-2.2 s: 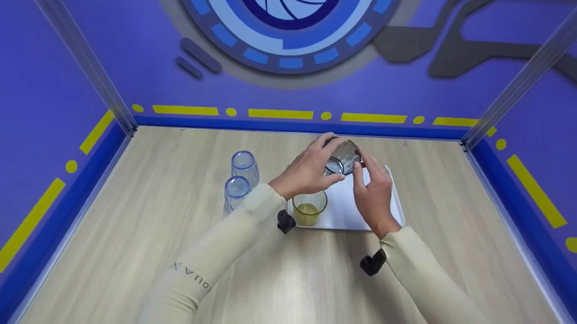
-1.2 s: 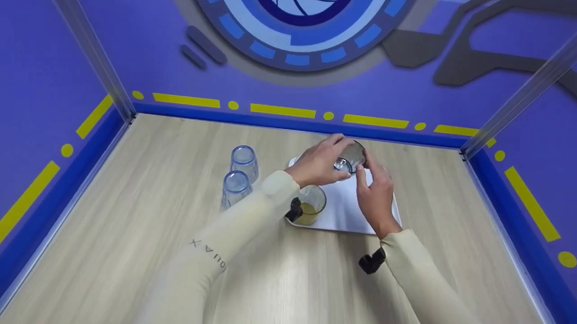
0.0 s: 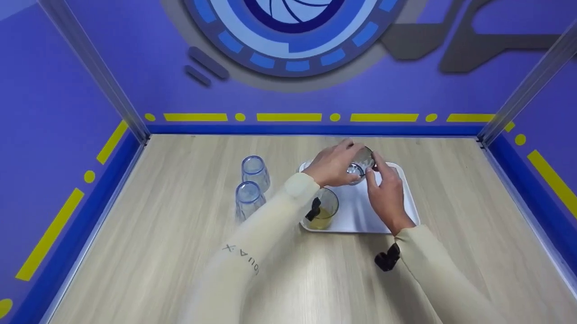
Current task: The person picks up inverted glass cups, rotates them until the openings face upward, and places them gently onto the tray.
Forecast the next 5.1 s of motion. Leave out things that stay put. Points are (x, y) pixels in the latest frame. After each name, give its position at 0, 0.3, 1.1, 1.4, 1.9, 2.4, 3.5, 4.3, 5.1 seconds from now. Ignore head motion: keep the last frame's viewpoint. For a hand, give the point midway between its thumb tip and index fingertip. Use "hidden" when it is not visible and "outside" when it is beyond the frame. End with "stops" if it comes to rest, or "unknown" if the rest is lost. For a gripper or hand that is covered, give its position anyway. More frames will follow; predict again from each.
dark gray glass cup: (362, 162) (361, 166) (362, 174) (359, 179) (359, 182) (358, 182) (354, 179) (353, 176) (351, 174)
left hand: (366, 166) (366, 168) (366, 175) (364, 179) (363, 183) (364, 183) (347, 183) (327, 183) (290, 187)
right hand: (373, 163) (373, 165) (373, 173) (370, 177) (371, 180) (369, 181) (367, 178) (365, 175) (363, 173)

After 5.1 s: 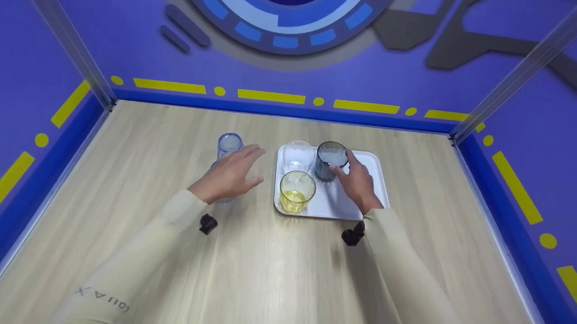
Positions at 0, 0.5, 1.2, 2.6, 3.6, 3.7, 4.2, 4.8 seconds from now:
blue glass cup: (229, 179) (229, 179) (229, 179) (231, 181) (237, 178) (237, 179) (242, 175) (251, 172)
left hand: (268, 168) (251, 172) (240, 174) (239, 175) (244, 171) (244, 170) (250, 167) (258, 164)

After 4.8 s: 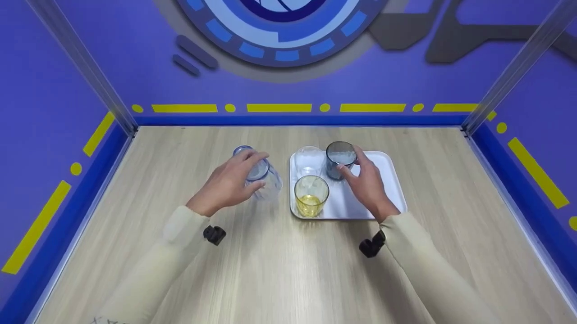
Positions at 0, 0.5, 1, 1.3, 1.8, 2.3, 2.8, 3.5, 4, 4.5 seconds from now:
blue glass cup: (263, 178) (268, 175) (273, 173) (276, 171) (279, 170) (281, 168) (286, 167) (298, 167) (304, 167) (308, 167)
left hand: (271, 172) (276, 170) (278, 168) (280, 167) (280, 166) (278, 163) (279, 162) (288, 163) (292, 163) (293, 163)
right hand: (348, 159) (346, 160) (343, 162) (341, 163) (338, 165) (333, 167) (326, 169) (324, 168) (325, 171) (330, 170)

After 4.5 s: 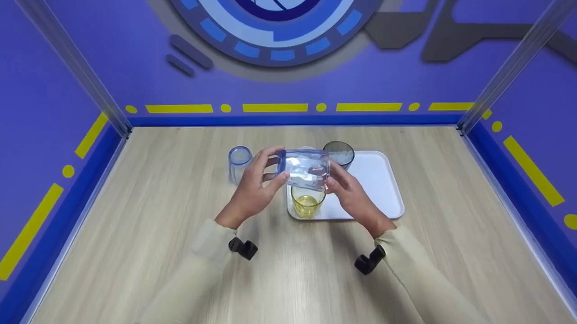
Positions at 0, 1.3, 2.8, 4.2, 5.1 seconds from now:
blue glass cup: (305, 168) (316, 172) (331, 174) (343, 176) (346, 178)
left hand: (290, 164) (302, 177) (323, 186) (332, 181) (337, 183)
right hand: (327, 171) (339, 171) (341, 167) (350, 172) (352, 174)

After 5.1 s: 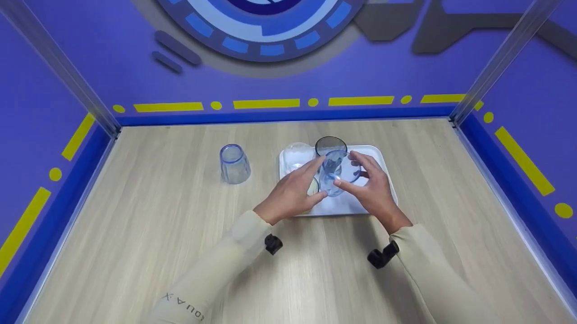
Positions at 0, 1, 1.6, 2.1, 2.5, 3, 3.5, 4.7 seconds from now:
blue glass cup: (338, 174) (338, 181) (336, 185) stops
left hand: (330, 179) (327, 186) (326, 188) (324, 186) (318, 181) (306, 175) (290, 170) (256, 157)
right hand: (345, 169) (341, 177) (340, 180) stops

